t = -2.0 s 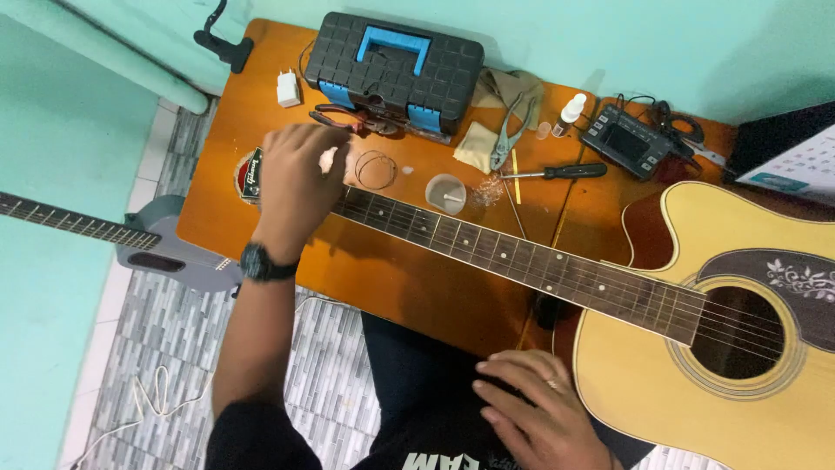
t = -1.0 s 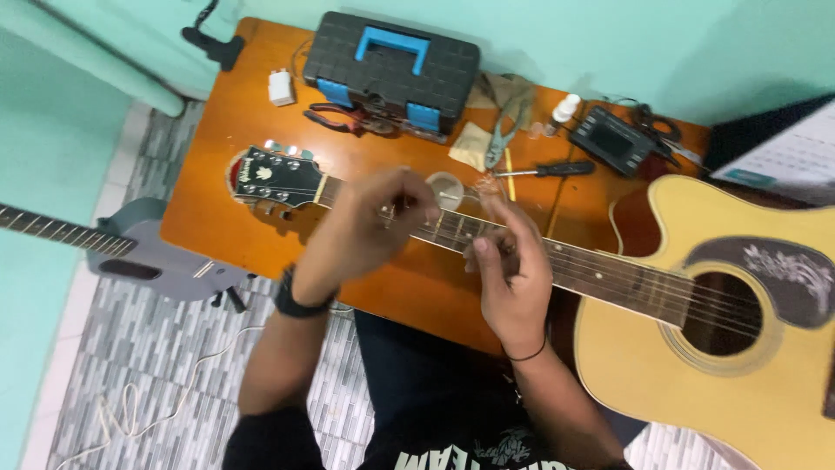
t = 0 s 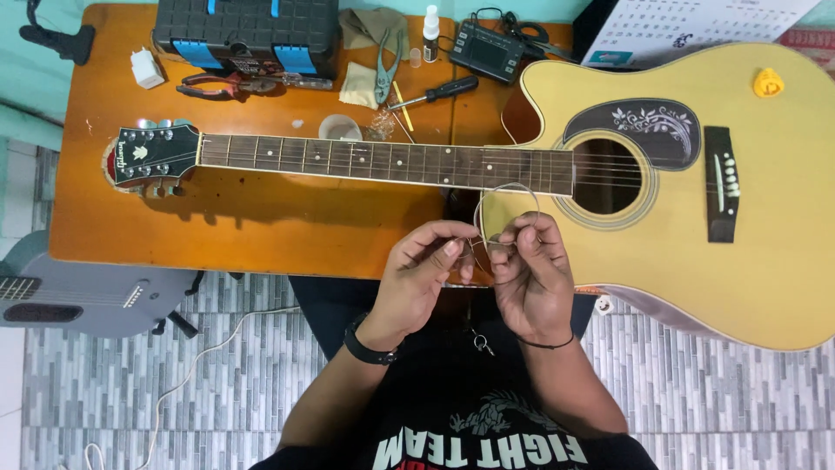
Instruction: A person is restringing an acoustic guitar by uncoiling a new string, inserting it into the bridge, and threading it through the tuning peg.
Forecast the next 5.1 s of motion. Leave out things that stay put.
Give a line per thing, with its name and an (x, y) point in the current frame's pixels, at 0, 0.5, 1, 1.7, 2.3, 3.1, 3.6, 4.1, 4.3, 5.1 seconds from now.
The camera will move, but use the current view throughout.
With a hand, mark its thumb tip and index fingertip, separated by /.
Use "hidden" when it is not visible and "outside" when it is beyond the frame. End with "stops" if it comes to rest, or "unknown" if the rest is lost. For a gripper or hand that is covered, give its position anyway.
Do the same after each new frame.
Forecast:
metal guitar string: (506, 218) (487, 295) (471, 347) (470, 357) (475, 342) (459, 342) (471, 327) (481, 333) stops
left hand: (456, 244)/(475, 230) (457, 307)/(465, 302) (451, 341)/(454, 334) (457, 349)/(454, 331) (455, 349)/(467, 347) (441, 326)/(451, 325) (422, 339)/(439, 314) (428, 331)/(437, 326) (429, 340)/(434, 337) (433, 382)/(432, 383)
right hand: (528, 230)/(521, 224) (493, 300)/(495, 291) (491, 343)/(494, 337) (482, 340)/(480, 332) (497, 338)/(490, 337) (490, 345)/(466, 337) (511, 326)/(503, 318) (524, 332)/(517, 328) (528, 326)/(521, 322) (508, 315)/(505, 305)

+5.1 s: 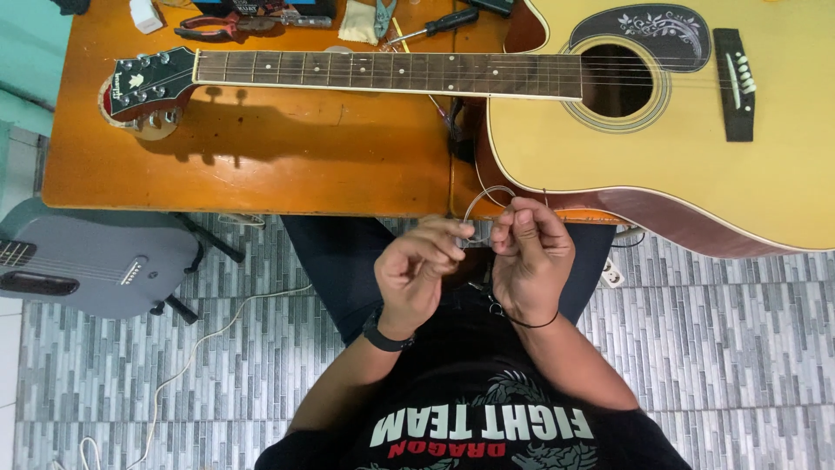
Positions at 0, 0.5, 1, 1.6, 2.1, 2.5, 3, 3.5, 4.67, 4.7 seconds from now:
metal guitar string: (493, 213) (464, 238) (481, 222) (460, 229) (449, 227) (457, 232) (457, 229) (452, 235) (460, 227) (459, 227)
left hand: (445, 258)/(445, 263) (451, 229)/(467, 225) (448, 242)/(456, 237) (457, 262)/(459, 251) (445, 232)/(445, 212) (449, 233)/(456, 216) (458, 236)/(452, 227) (456, 226)/(453, 219) (456, 237)/(466, 237) (455, 236)/(463, 237)
right hand: (522, 211)/(518, 201) (475, 251)/(468, 259) (521, 219)/(512, 218) (491, 225)/(480, 221) (463, 244)/(457, 241) (481, 220)/(470, 215) (487, 224)/(476, 212) (465, 229)/(456, 224) (472, 215)/(467, 210) (472, 217)/(466, 212)

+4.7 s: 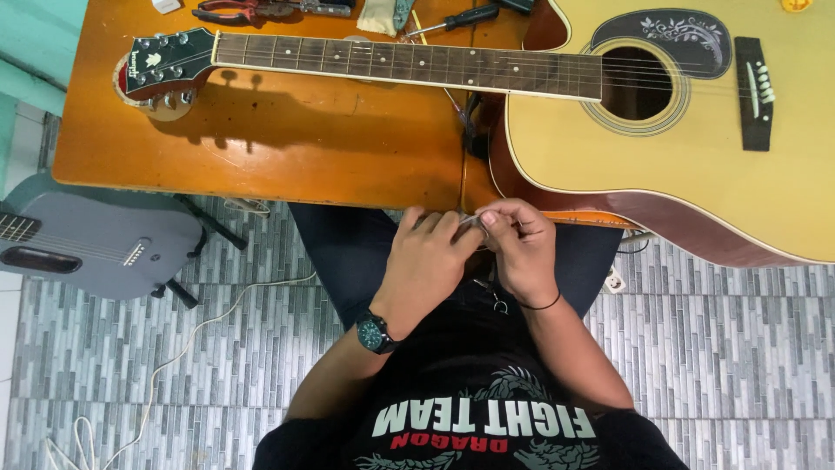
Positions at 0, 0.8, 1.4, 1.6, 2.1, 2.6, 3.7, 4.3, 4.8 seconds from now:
metal guitar string: (474, 222) (476, 222) (493, 216) (483, 214) (468, 228) (460, 219) (489, 216) (474, 284) (515, 301)
left hand: (470, 230)/(478, 231) (467, 226)/(461, 220) (491, 264)/(474, 226) (467, 236)/(459, 221) (436, 221)/(442, 218) (394, 228)/(401, 227) (338, 206)/(358, 209) (469, 259)/(450, 203) (518, 298)/(511, 259)
right hand: (487, 212)/(481, 207) (473, 220)/(472, 207) (514, 214)/(488, 205) (516, 214)/(489, 213) (505, 224)/(487, 220) (536, 219)/(511, 223) (700, 221)/(676, 225) (564, 227)/(493, 231) (560, 214)/(530, 221)

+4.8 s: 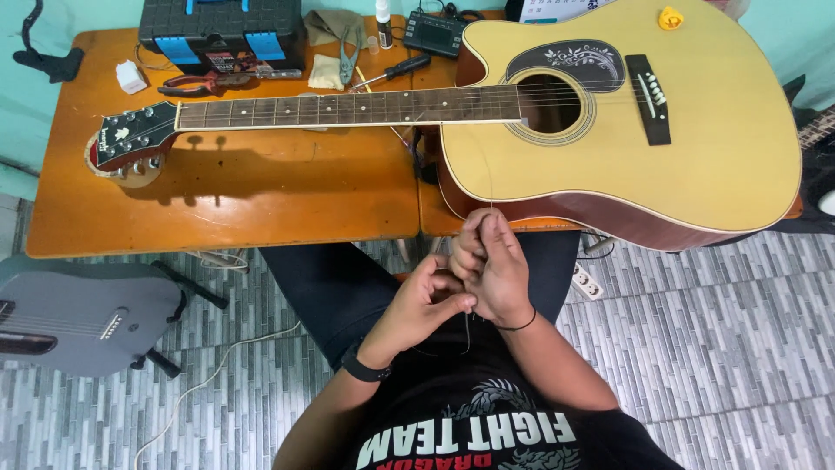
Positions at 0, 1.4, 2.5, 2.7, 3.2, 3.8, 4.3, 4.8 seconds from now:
metal guitar string: (470, 303) (462, 287) (460, 305) (451, 307) (447, 228) (410, 235) (451, 247) (468, 210)
left hand: (473, 301)/(464, 267) (432, 252)/(440, 244) (453, 252)/(452, 248) (452, 251)/(459, 249) (258, 264)/(257, 264) (164, 215)/(172, 222) (382, 222)/(397, 211) (396, 197)/(435, 221)
right hand: (493, 217)/(469, 228) (470, 241)/(459, 243) (453, 242)/(456, 245) (470, 232)/(464, 238) (672, 205)/(688, 193) (659, 201)/(650, 189) (504, 221)/(503, 187) (520, 214)/(526, 206)

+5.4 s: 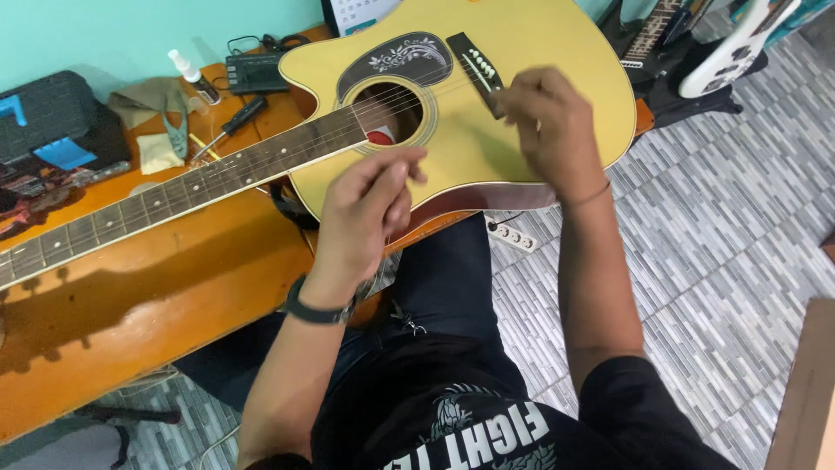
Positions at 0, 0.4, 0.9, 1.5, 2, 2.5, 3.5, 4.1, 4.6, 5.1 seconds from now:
metal guitar string: (450, 131) (454, 90) (449, 92) (432, 101) (336, 133) (246, 215) (288, 254) (279, 224) (315, 242) (281, 236)
small clear plastic cup: (145, 189) (145, 189) (145, 189) (145, 189) (145, 189) (145, 189) (246, 250) (247, 254) (236, 251) (201, 212)
white bridge pin: hidden hidden hidden hidden hidden hidden hidden hidden (232, 243) (215, 245)
left hand: (401, 167)/(423, 152) (427, 102)/(442, 93) (430, 105)/(445, 96) (413, 98)/(430, 95) (341, 131)/(329, 122) (240, 199)/(241, 211) (198, 272)/(190, 261) (214, 269)/(210, 263) (196, 271)/(194, 267) (163, 264)/(171, 259)
right hand: (509, 98)/(496, 112) (508, 72)/(509, 71) (506, 74)/(502, 63) (495, 85)/(490, 81) (419, 115)/(412, 111) (276, 307)/(299, 306) (234, 264)/(238, 261) (236, 262)/(245, 257) (224, 230)/(230, 227) (201, 235)/(206, 233)

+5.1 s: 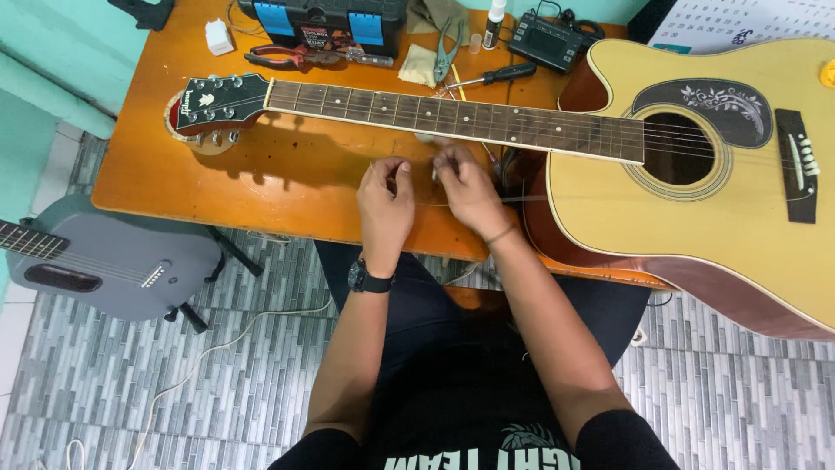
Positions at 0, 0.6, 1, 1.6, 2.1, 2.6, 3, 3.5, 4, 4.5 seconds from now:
metal guitar string: (502, 201) (478, 213) (490, 189) (685, 157) (723, 170) (739, 154) (743, 151) (751, 159) (755, 160) (761, 157)
small clear plastic cup: (429, 136) (436, 96) stops
white bridge pin: (436, 172) (498, 253) (511, 201) (494, 200) (720, 232) outside outside outside outside (827, 183)
left hand: (401, 165)/(404, 163) (388, 162)/(400, 178) (368, 164)/(367, 225) (680, 198)/(694, 176) (742, 188)/(736, 189) (746, 158)/(735, 164) (749, 154)/(739, 161) (757, 164)/(748, 169) (761, 167)/(754, 173) (774, 162)/(770, 171)
right hand: (435, 158)/(434, 158) (499, 251)/(501, 204) (516, 201)/(510, 182) (510, 181)/(504, 178) (712, 238)/(720, 227) outside outside outside outside outside

